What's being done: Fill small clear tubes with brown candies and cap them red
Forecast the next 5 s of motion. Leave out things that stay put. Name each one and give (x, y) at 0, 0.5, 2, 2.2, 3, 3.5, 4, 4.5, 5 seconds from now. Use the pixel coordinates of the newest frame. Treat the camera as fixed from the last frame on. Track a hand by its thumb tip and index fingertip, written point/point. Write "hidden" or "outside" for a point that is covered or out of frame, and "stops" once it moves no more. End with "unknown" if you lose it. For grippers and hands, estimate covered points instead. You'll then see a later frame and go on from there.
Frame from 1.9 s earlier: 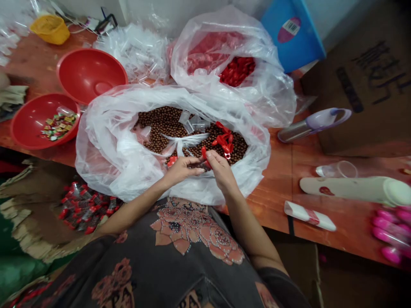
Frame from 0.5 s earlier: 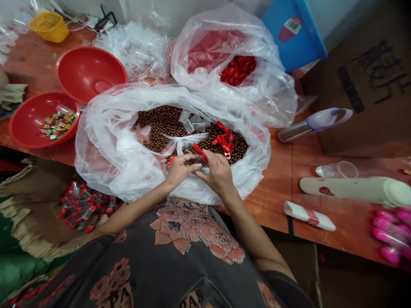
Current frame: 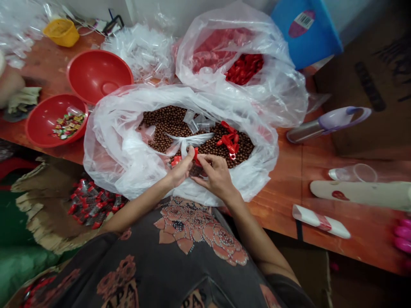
small clear tube: (195, 169) (192, 171) (186, 170) (185, 172) (170, 168) (78, 199) hidden hidden hidden
red cap: (196, 157) (192, 163) (184, 168) (184, 169) (165, 168) (68, 201) hidden hidden hidden
bunch of red-capped candy tubes: (175, 162) (175, 162) (181, 164) (180, 165) (154, 163) (72, 203) hidden hidden hidden
small clear tube: hidden hidden hidden hidden hidden hidden hidden (193, 122) (162, 133)
left hand: (193, 146)/(209, 158) (193, 157)/(199, 151) unknown
right hand: (193, 176)/(196, 155) (189, 177)/(192, 157) (184, 180)/(186, 163) (184, 181)/(185, 161) (164, 178)/(171, 146) (125, 199)/(109, 173) (190, 168)/(187, 160) (196, 168)/(194, 169) (221, 164)/(216, 163)

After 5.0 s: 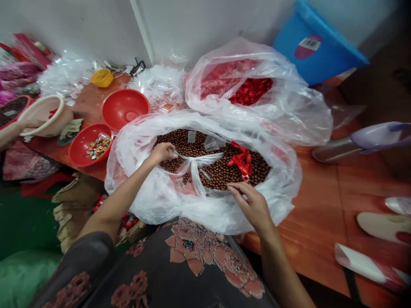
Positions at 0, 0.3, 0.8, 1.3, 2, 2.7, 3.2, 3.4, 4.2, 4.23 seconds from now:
small clear tube: (173, 153) (184, 149) (199, 142) (193, 150) (210, 187) (206, 183) (207, 182) (208, 185) (207, 196) (207, 196)
red cap: hidden hidden hidden hidden hidden (234, 162) (219, 174) (213, 180) (209, 188) (209, 188)
left hand: (178, 156)/(176, 150) (186, 150)/(185, 147) (206, 147)/(205, 141) (191, 157)/(191, 145) (206, 195)/(212, 184) (208, 188)/(211, 182) (208, 187)/(212, 178) (209, 189)/(213, 179) (207, 178)/(216, 179) (207, 178)/(216, 178)
right hand: (231, 188)/(226, 186) (224, 191)/(220, 189) (222, 190)/(218, 189) (232, 178)/(228, 173) (213, 183)/(208, 181) (232, 163)/(234, 158) (221, 179)/(215, 168) (216, 183)/(209, 175) (200, 201)/(202, 180) (199, 201)/(202, 181)

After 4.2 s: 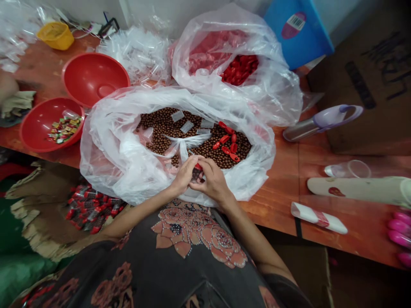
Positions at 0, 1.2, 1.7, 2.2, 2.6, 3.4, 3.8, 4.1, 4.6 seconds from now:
small clear tube: (196, 175) (194, 178) (180, 158) (181, 167) (183, 175) (179, 173) stops
red cap: (198, 167) (196, 171) (182, 149) (184, 160) (185, 169) (179, 165) stops
small clear tube: (187, 127) (187, 127) (187, 127) (187, 127) (189, 124) (193, 125) (187, 126) (189, 141) (203, 154)
red cap: hidden hidden hidden hidden hidden (223, 142) (218, 148) (222, 140) (210, 148)
left hand: (198, 156)/(205, 157) (193, 160)/(197, 154) (266, 259)/(264, 262) (229, 185)/(229, 186) (188, 128)/(187, 126) (194, 127)/(192, 124) (188, 130)/(185, 125) (192, 145)/(192, 137) (204, 159)/(206, 152)
right hand: (190, 180)/(192, 160) (190, 184)/(194, 166) (178, 161)/(185, 149) (186, 173)/(189, 168) (184, 190)/(186, 170) (227, 142)/(223, 136) (217, 143)/(215, 137) (218, 141)/(220, 132) (211, 152)/(209, 142)

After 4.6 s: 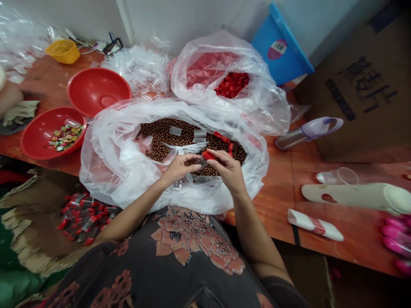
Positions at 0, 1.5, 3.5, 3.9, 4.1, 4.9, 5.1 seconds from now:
small clear tube: (200, 162) (203, 168) (181, 182) stops
red cap: (207, 156) (207, 162) (183, 177) stops
small clear tube: (175, 131) (175, 131) (175, 129) (181, 133) (181, 137) (188, 131) (184, 133)
left hand: (201, 167)/(204, 160) (204, 173)/(205, 166) (179, 126)/(172, 130) (182, 138)/(183, 130) (185, 140)/(182, 137) (189, 135)/(187, 127) (187, 137)/(187, 129)
right hand: (208, 160)/(206, 151) (199, 178)/(206, 156) (182, 192)/(184, 176) (221, 163)/(220, 159) (216, 165)/(215, 161) (212, 167)/(213, 162) (219, 166)/(217, 164)

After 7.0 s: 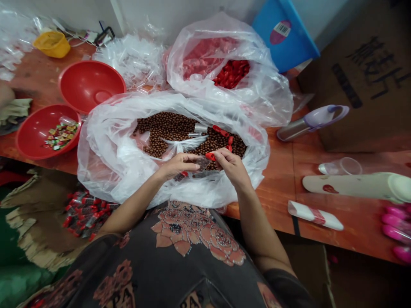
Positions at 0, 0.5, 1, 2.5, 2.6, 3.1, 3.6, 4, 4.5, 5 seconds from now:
small clear tube: (202, 163) (200, 163) (197, 169) (198, 160) (198, 161) (192, 174) (185, 176) stops
red cap: (210, 157) (203, 155) (199, 160) (201, 150) (200, 151) (194, 166) (187, 169) stops
small clear tube: (201, 128) (201, 128) (201, 128) (201, 128) (201, 128) (201, 128) (201, 128) (201, 128) (195, 128) (185, 129)
left hand: (201, 168)/(208, 160) (201, 166)/(207, 160) (193, 146)/(210, 158) (193, 138)/(208, 155) (193, 138)/(207, 156) (194, 156)/(198, 167) (195, 136)/(196, 133) (182, 134)/(180, 134) (195, 126)/(194, 126) (186, 134)/(187, 129)
right hand: (214, 153)/(209, 156) (197, 173)/(201, 151) (194, 175)/(196, 157) (193, 168)/(199, 140) (192, 169)/(199, 143) (187, 180)/(190, 160) (184, 184)/(187, 164) (225, 150)/(225, 144) (223, 148)/(222, 145) (221, 149)/(227, 142)

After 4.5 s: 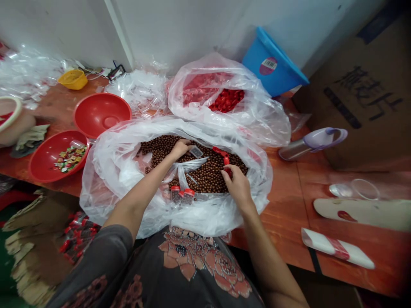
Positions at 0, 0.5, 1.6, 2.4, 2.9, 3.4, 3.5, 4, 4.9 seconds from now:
small clear tube: (195, 151) (184, 156) (194, 181) (193, 186) (193, 195) (195, 195) (195, 195) (190, 197) (190, 198)
red cap: (227, 169) (225, 174) (207, 174) (200, 178) (194, 186) (197, 185) (196, 183) (193, 189) (194, 192)
left hand: (196, 148)/(194, 147) (186, 158)/(187, 152) (194, 187)/(196, 176) (197, 189)/(198, 179) (192, 177)/(199, 173) (188, 172)/(205, 177) (191, 173)/(205, 178) (192, 172)/(197, 174) (185, 152)/(182, 149)
right hand: (224, 171)/(223, 167) (222, 174)/(227, 166) (210, 178)/(206, 171) (196, 194)/(199, 177) (190, 204)/(191, 184) (193, 197)/(196, 177) (189, 202)/(194, 177) (185, 210)/(189, 186) (224, 164)/(227, 155)

